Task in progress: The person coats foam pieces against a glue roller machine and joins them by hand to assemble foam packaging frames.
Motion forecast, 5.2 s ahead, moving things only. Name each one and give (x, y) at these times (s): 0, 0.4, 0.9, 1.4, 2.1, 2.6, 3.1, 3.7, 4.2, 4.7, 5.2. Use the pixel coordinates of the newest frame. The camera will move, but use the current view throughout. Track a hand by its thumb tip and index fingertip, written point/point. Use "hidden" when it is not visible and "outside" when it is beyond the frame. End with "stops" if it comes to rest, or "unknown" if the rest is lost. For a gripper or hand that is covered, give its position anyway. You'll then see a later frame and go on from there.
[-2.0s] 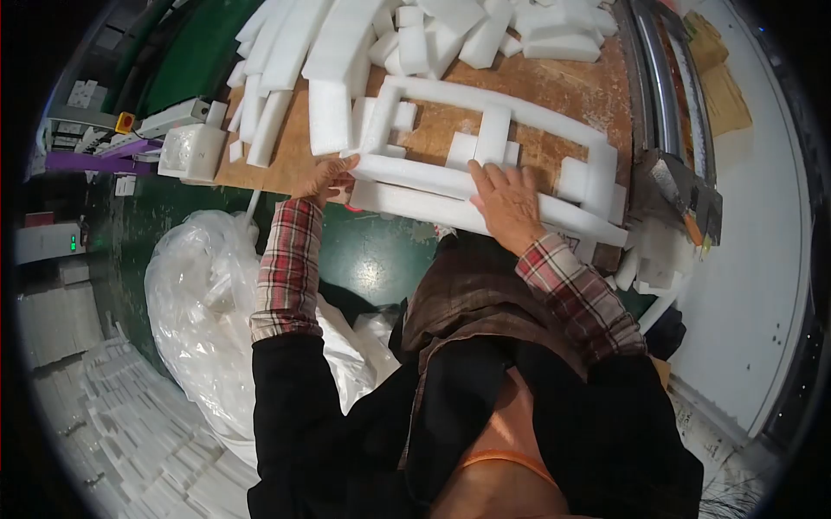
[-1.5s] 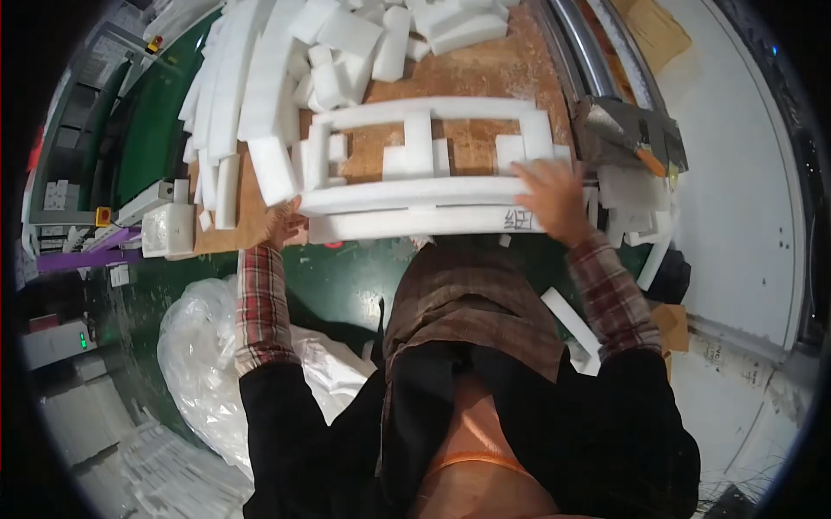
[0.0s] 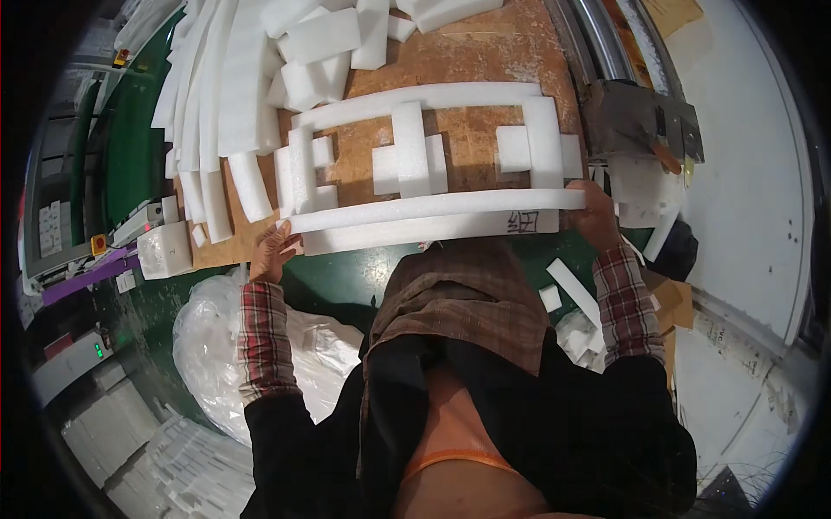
white rectangular foam block: (323, 36) (323, 36) (323, 36) (323, 36) (323, 36) (322, 39) (482, 7) (633, 30) (611, 12) (638, 32) (600, 26)
long white foam strip: (435, 206) (438, 194) (426, 189) (422, 198) (433, 235) stops
left hand: (284, 223)/(293, 224) (283, 223)/(292, 225) (287, 222)/(293, 228) (289, 230)/(296, 232) (243, 235)/(250, 245) (237, 150)/(241, 150) (381, 41)/outside (621, 42)/(623, 28) (618, 22)/(614, 9) (626, 40)/(627, 28) (602, 37)/(598, 22)
right hand: (568, 208)/(566, 189) (598, 206)/(594, 198) (570, 194)/(569, 209) (586, 154)/(591, 152) (324, 39)/(318, 14) (336, 35)/(346, 28) (513, 28)/(500, 10) (651, 50)/(638, 28) (626, 31)/(619, 18) (652, 44)/(648, 34) (623, 48)/(619, 34)

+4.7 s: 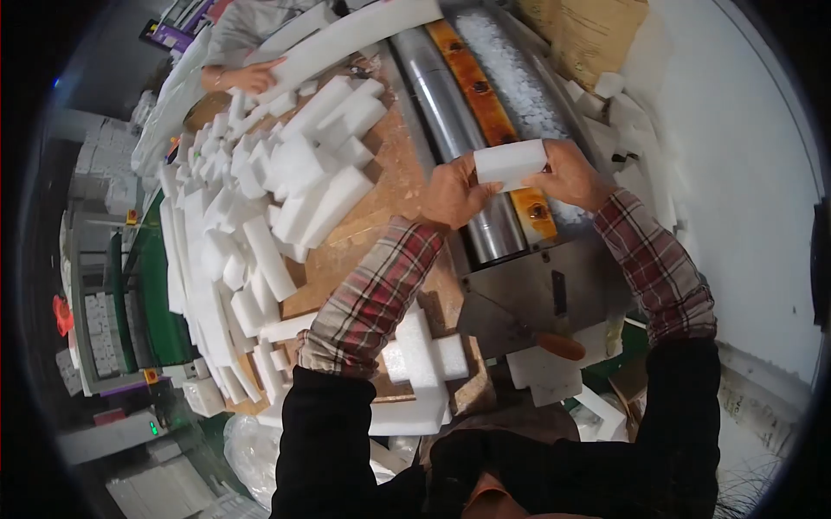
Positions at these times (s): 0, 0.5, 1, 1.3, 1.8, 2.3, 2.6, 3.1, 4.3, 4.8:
white rectangular foam block: (510, 165) (452, 193) (483, 188) (518, 175) (425, 212) (424, 216) (547, 189) (452, 181) (510, 199) (495, 204)
left hand: (491, 194)/(493, 169) (448, 220)/(443, 193) (468, 205)/(462, 172) (500, 195)/(501, 172) (423, 231)/(415, 210) (431, 232)/(423, 211) (529, 202)/(523, 181) (437, 218)/(430, 205) (491, 221)/(486, 195) (480, 223)/(475, 200)
right hand: (531, 179)/(524, 161) (492, 206)/(485, 183) (526, 190)/(514, 174) (555, 176)/(543, 162) (464, 198)/(455, 199) (460, 199)/(454, 199) (571, 185)/(556, 171) (541, 205)/(539, 204) (544, 191)/(527, 175) (528, 194)/(514, 183)

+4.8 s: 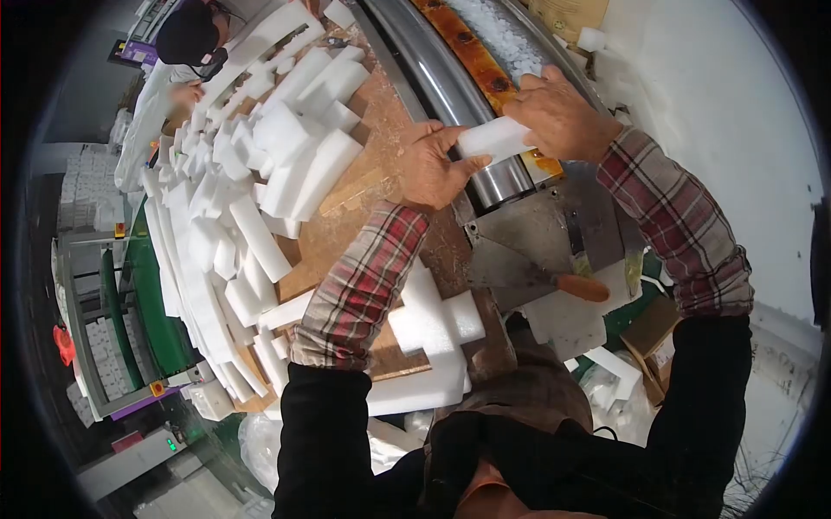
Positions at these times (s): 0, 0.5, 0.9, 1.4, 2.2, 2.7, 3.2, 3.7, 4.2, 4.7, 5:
white rectangular foam block: (495, 140) (521, 136) (396, 167) (269, 308) (251, 393) (261, 396) (268, 394) stops
left hand: (481, 161)/(474, 137) (505, 160)/(499, 135) (395, 199)/(384, 176) (284, 337)/(269, 325) (274, 413)/(270, 412) stops
right hand: (529, 125)/(514, 114) (550, 126)/(540, 111) (430, 149)/(413, 135) (274, 303)/(277, 297) (252, 389)/(247, 389) (258, 392)/(257, 395) (268, 389)/(262, 393) (274, 390)/(266, 393) (270, 389)/(265, 392) stops

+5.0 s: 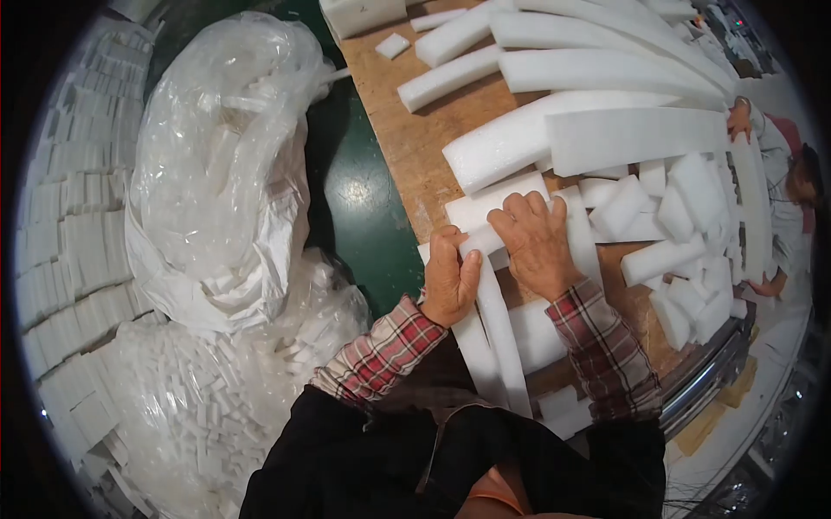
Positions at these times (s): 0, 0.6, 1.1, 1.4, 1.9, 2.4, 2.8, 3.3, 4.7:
white rectangular foam block: (486, 237) (529, 225) (518, 229) (523, 219) (512, 220) (507, 223) (510, 227) (520, 222) (485, 220)
left hand: (477, 259)/(468, 234) (492, 234)/(486, 216) (491, 233)/(486, 217) (483, 234)/(481, 218) (492, 235)/(488, 223) (491, 236)/(488, 224) (492, 236)/(489, 224) (496, 233)/(494, 222) (445, 206)/(468, 203)
right hand: (516, 240)/(500, 216) (572, 216)/(562, 203) (543, 219)/(546, 217) (533, 251)/(538, 219) (542, 238)/(538, 228) (528, 237)/(527, 229) (539, 214)/(539, 203) (532, 213)/(538, 190) (515, 226)/(510, 215)

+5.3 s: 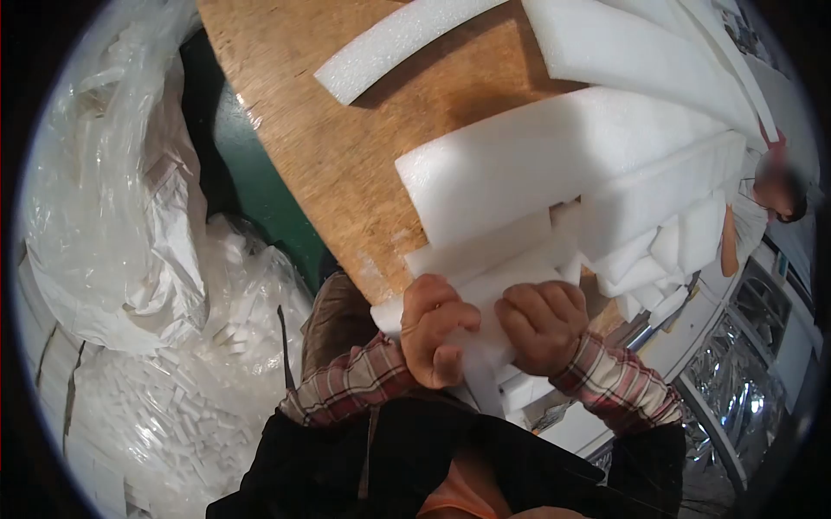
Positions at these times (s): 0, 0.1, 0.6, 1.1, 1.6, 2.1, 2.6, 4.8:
white rectangular foam block: (488, 311) (490, 310) (489, 311) (493, 336) (523, 313) (522, 305) (517, 310) (525, 316)
left hand: (458, 349)/(475, 323) (462, 351)/(476, 324) (464, 345)/(480, 324) (462, 324)/(482, 309) (501, 325)/(501, 300) (491, 326)/(499, 306) (488, 327)/(496, 308) (491, 339)/(500, 324)
right hand: (508, 315)/(506, 311) (509, 310)/(506, 308) (506, 310)/(502, 307) (515, 320)/(518, 328) (516, 307)/(515, 314) (525, 297)/(530, 299) (521, 298)/(522, 303) (521, 296)/(523, 304)

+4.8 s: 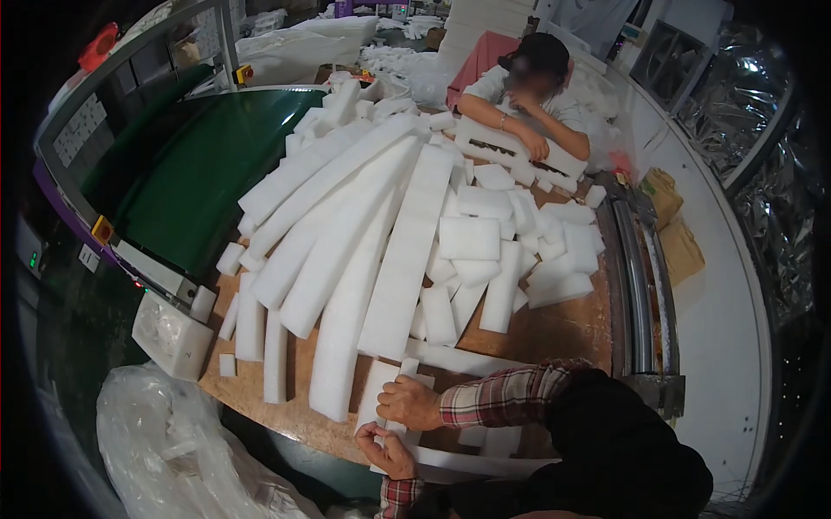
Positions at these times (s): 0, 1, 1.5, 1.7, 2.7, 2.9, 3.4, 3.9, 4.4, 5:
left hand: (386, 437)/(379, 428) (386, 435)/(379, 427) (387, 435)/(378, 425) (386, 433)/(376, 424) (381, 432)/(373, 422) (373, 440)/(373, 428) (369, 444)/(375, 424) (369, 442)/(377, 422) (365, 440)/(369, 422) (372, 443)/(375, 442)
right hand: (389, 410)/(392, 412) (391, 409)/(393, 411) (393, 409)/(392, 411) (394, 408)/(392, 410) (405, 413)/(398, 411) (403, 414)/(397, 411) (406, 416)/(401, 415) (403, 415)/(396, 415) (446, 416)/(434, 405) (575, 431)/(581, 433)

